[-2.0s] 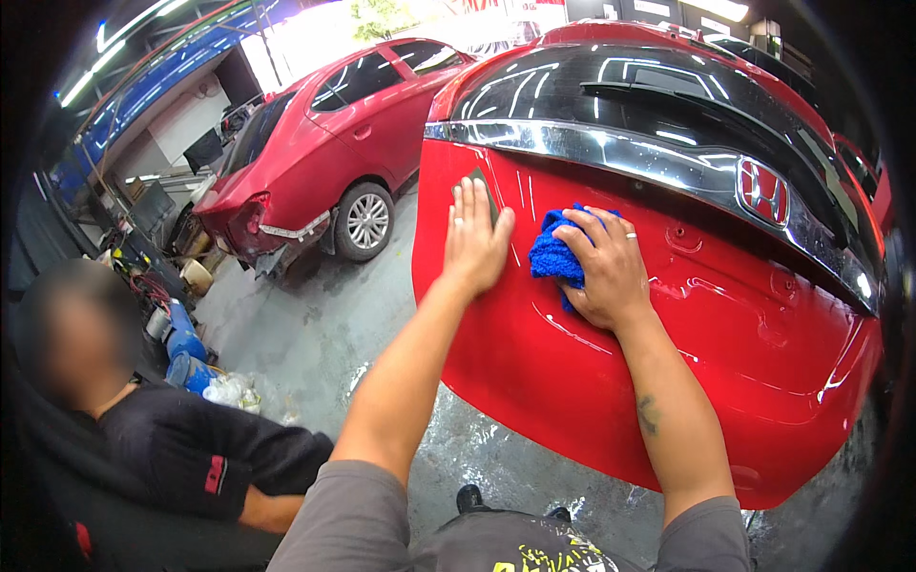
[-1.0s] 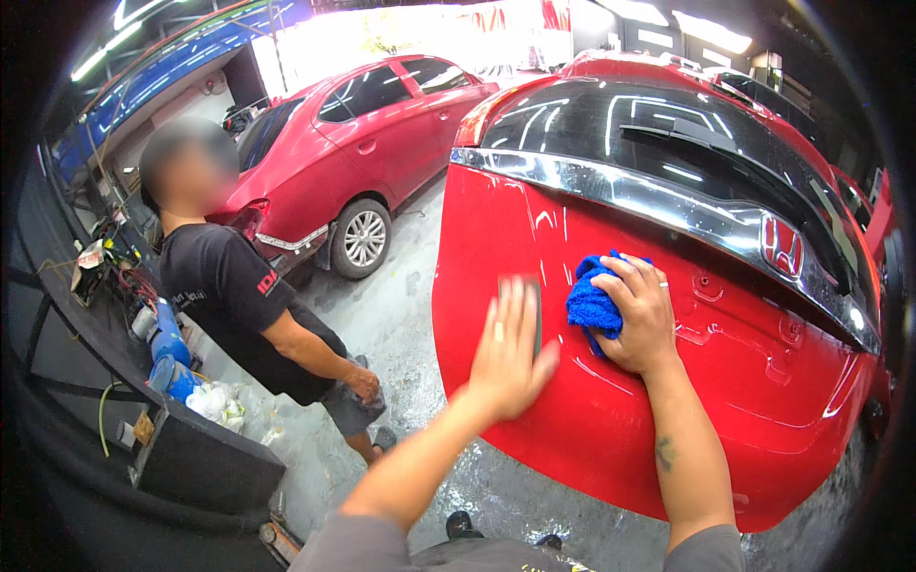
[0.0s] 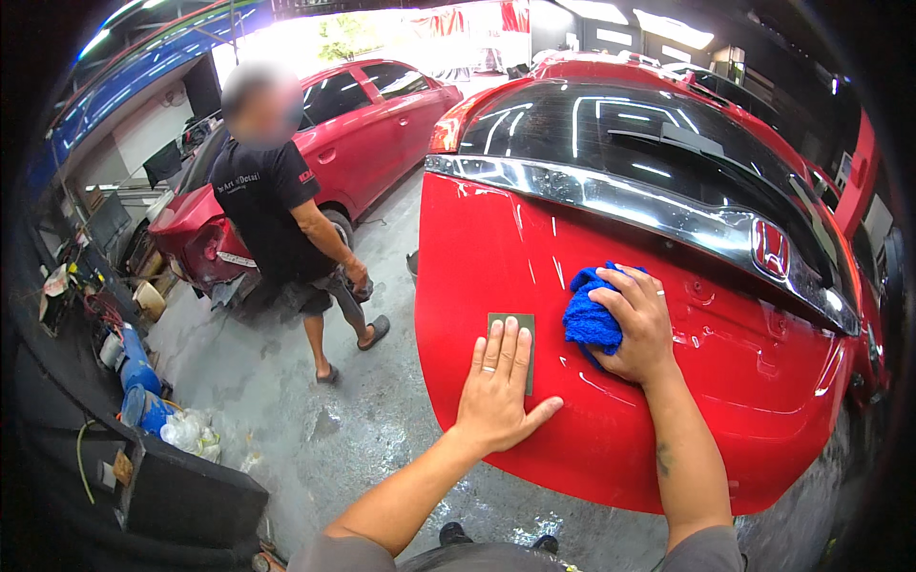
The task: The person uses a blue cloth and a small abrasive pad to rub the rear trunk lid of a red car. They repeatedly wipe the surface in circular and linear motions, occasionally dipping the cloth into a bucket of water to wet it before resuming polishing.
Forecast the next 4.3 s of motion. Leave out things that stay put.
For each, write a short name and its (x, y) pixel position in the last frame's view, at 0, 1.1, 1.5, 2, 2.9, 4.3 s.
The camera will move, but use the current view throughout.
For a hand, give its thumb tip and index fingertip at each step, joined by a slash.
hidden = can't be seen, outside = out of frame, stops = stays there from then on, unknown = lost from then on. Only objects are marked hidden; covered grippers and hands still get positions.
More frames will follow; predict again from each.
blue microfiber cloth: (595, 310) (595, 310) (599, 312) (595, 305) (567, 329) (584, 324)
small gray-green abrasive pad: (511, 352) (446, 251) (471, 396) (525, 454) (528, 454) (438, 329)
left hand: (555, 378)/(518, 309) (481, 272)/(446, 227) (517, 419)/(471, 369) (566, 457)/(511, 427) (564, 444)/(505, 440) (484, 371)/(441, 316)
right hand: (590, 335)/(596, 296) (590, 332)/(595, 293) (599, 329)/(598, 290) (590, 318)/(592, 283) (566, 344)/(564, 308) (586, 345)/(581, 313)

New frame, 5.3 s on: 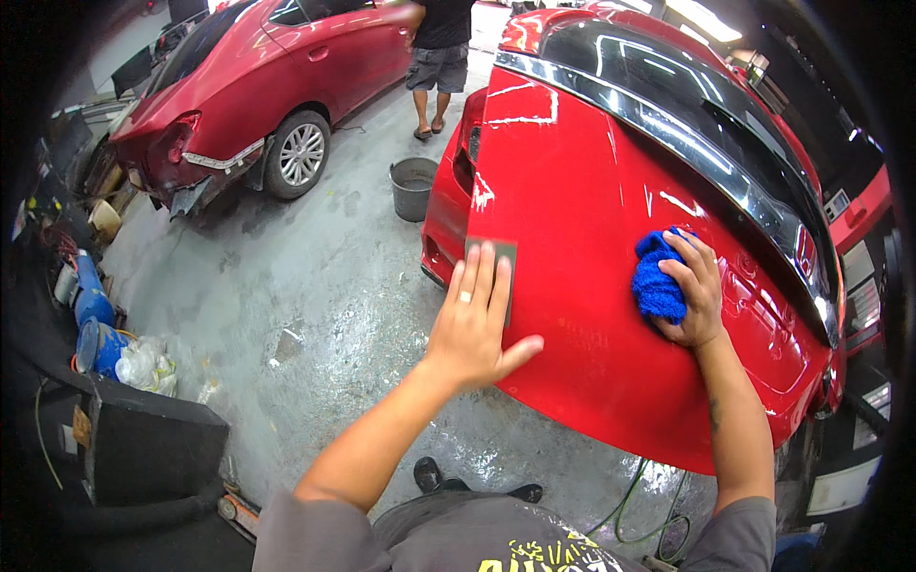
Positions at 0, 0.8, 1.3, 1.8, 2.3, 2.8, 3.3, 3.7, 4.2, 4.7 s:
blue microfiber cloth: (661, 277) (648, 264) (651, 267) (648, 266) (679, 312) (682, 313) (683, 315) (682, 314) (687, 304) (680, 307)
small gray-green abrasive pad: (491, 279) (479, 107) (482, 99) (540, 333) (627, 397) (605, 348) (576, 349) (629, 404) (666, 374) (610, 405)
left hand: (538, 323)/(500, 240) (531, 149)/(480, 91) (530, 136)/(485, 79) (580, 374)/(555, 307) (655, 396)/(626, 367) (631, 350)/(606, 312) (601, 347)/(566, 315) (656, 402)/(626, 372) (688, 392)/(660, 356) (638, 402)/(602, 391)
right hand: (649, 299)/(661, 263) (638, 295)/(652, 257) (640, 298)/(653, 259) (633, 299)/(642, 261) (670, 328)/(678, 303) (674, 333)/(685, 306) (675, 334)/(686, 307) (673, 334)/(686, 308) (678, 315)/(693, 291) (675, 315)/(686, 290)

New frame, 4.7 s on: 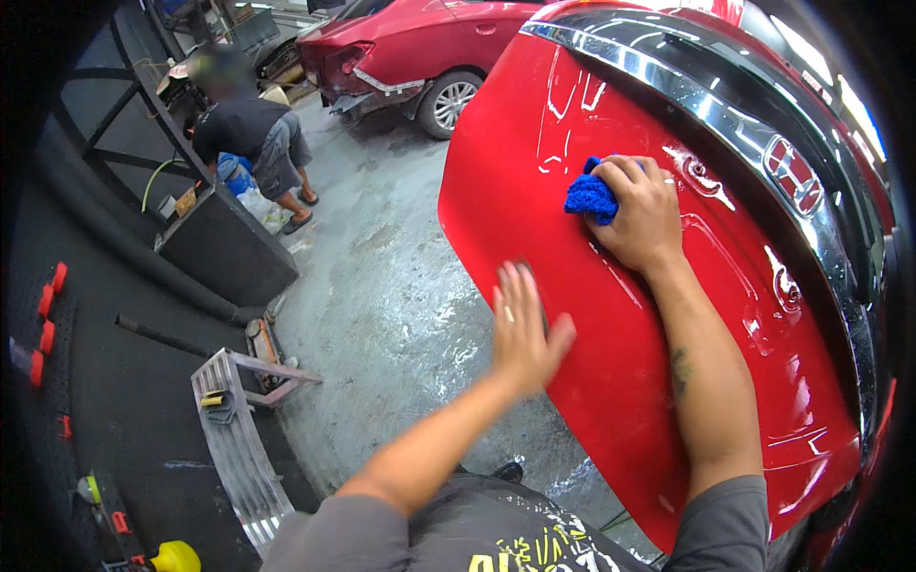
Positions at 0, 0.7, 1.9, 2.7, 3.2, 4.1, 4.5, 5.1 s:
blue microfiber cloth: (594, 193) (590, 193) (600, 200) (595, 199) (593, 200) (591, 199) (606, 205) (607, 211)
small gray-green abrasive pad: (524, 297) (527, 334) (462, 227) (447, 167) (455, 159) (459, 129) (456, 174) (442, 200)
left hand: (561, 323)/(518, 274) (568, 335)/(515, 301) (499, 234)/(460, 211) (477, 166)/(441, 156) (493, 183)/(461, 147) (488, 140)/(461, 118) (484, 208)/(461, 162) (466, 212)/(450, 172)
right hand: (592, 204)/(596, 170) (585, 202)/(591, 166) (601, 217)/(599, 182) (598, 223)/(596, 184) (594, 225)/(597, 189) (588, 225)/(593, 188) (602, 229)/(605, 190) (604, 234)/(607, 196)

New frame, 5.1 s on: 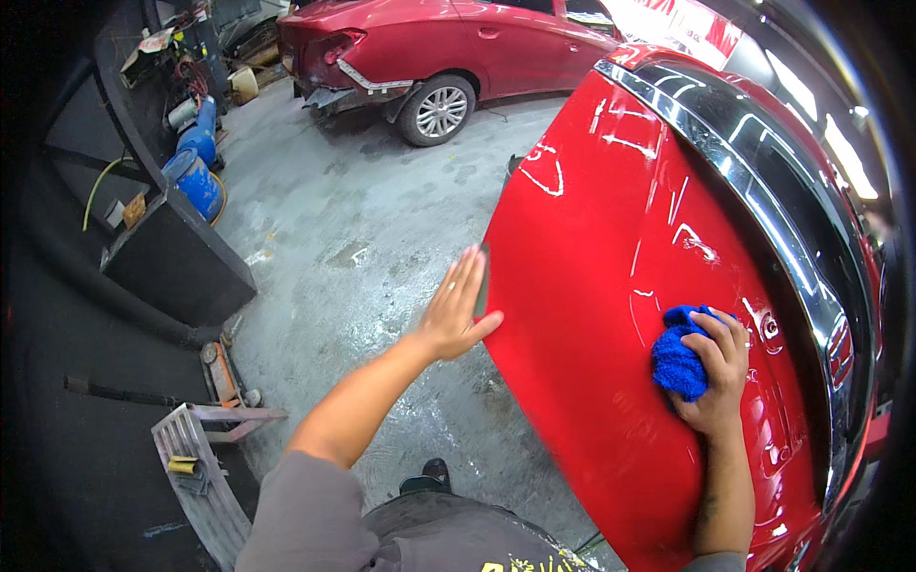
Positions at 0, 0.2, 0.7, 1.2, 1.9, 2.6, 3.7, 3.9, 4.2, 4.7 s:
blue microfiber cloth: (683, 353) (681, 350) (683, 347) (682, 354) (679, 346) (677, 345) (700, 328) (708, 369) (716, 401) (713, 400)
small gray-green abrasive pad: (471, 279) (510, 192) (493, 256) (508, 363) (511, 223) (546, 368) (590, 277) (664, 455) (558, 370) (532, 405)
left hand: (502, 300)/(484, 241) (537, 237)/(516, 173) (539, 290)/(490, 246) (551, 371)/(501, 323) (547, 261)/(515, 205) (581, 388)/(557, 316) (642, 320)/(598, 258) (681, 488)/(676, 434) (613, 381)/(556, 344) (579, 416)/(521, 386)
right hand: (670, 373)/(689, 341) (669, 371)/(688, 340) (671, 370)/(689, 338) (671, 370)/(687, 338) (666, 369)/(687, 338) (665, 369)/(684, 337) (692, 349)/(707, 320) (703, 385)/(715, 359) (710, 409)/(726, 393) (706, 408)/(722, 389)

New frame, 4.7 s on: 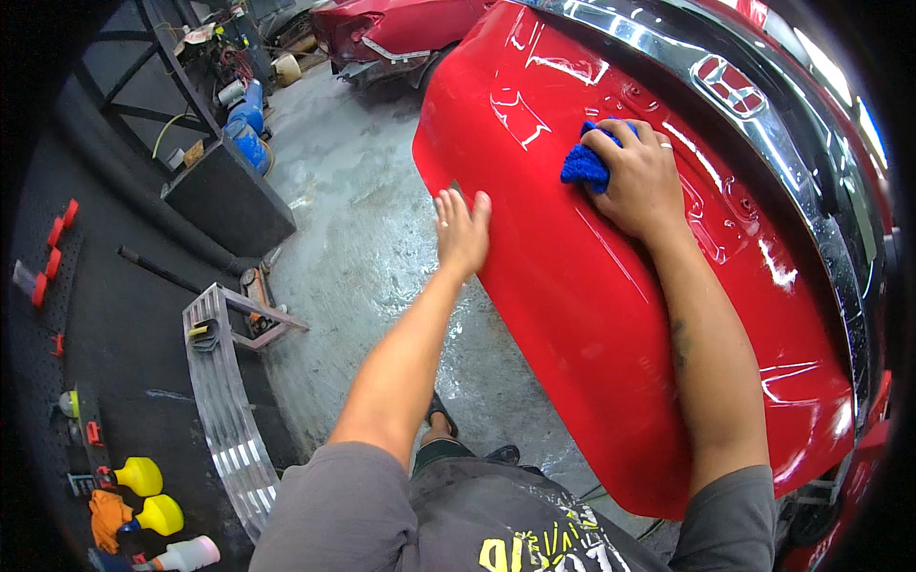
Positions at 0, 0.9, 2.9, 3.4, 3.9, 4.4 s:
blue microfiber cloth: (591, 157) (570, 176) (549, 159) (553, 165) (514, 93) (524, 91)
small gray-green abrasive pad: (455, 207) (472, 221) (464, 86) (484, 87) (504, 34) (486, 101)
left hand: (495, 215)/(453, 200) (501, 226)/(459, 205) (501, 98)/(475, 77) (506, 103)/(492, 77) (521, 55)/(514, 28) (487, 138)/(496, 95)
right hand: (593, 173)/(588, 138) (564, 186)/(563, 149) (552, 187)/(546, 150) (552, 194)/(548, 153) (510, 117)/(512, 87) (522, 110)/(526, 80)

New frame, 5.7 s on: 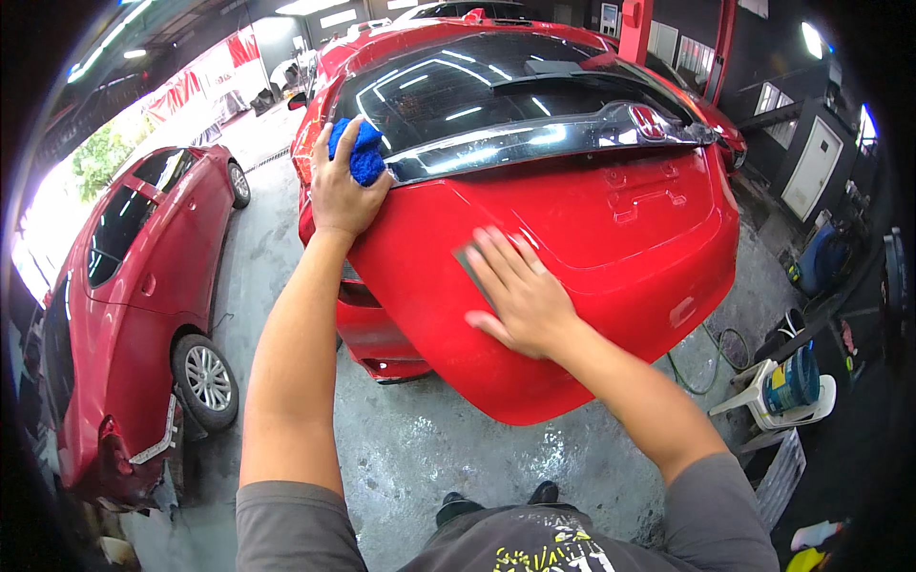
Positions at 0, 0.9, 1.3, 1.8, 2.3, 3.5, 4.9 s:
blue microfiber cloth: (358, 150) (361, 157) (383, 168) (584, 310) (539, 294) (389, 124) (379, 126)
small gray-green abrasive pad: (487, 267) (479, 261) (542, 310) (652, 384) (650, 415) (457, 222) (418, 240)
left hand: (383, 170)/(363, 116) (389, 177)/(364, 133) (420, 204)/(405, 162) (574, 335)/(594, 315) (530, 322)/(552, 303) (398, 140)/(392, 110) (399, 140)/(390, 108)
right hand: (474, 324)/(480, 255) (466, 308)/(469, 246) (534, 323)/(534, 304) (687, 388)/(669, 356) (662, 409)/(666, 401) (463, 258)/(455, 201) (448, 248)/(403, 213)

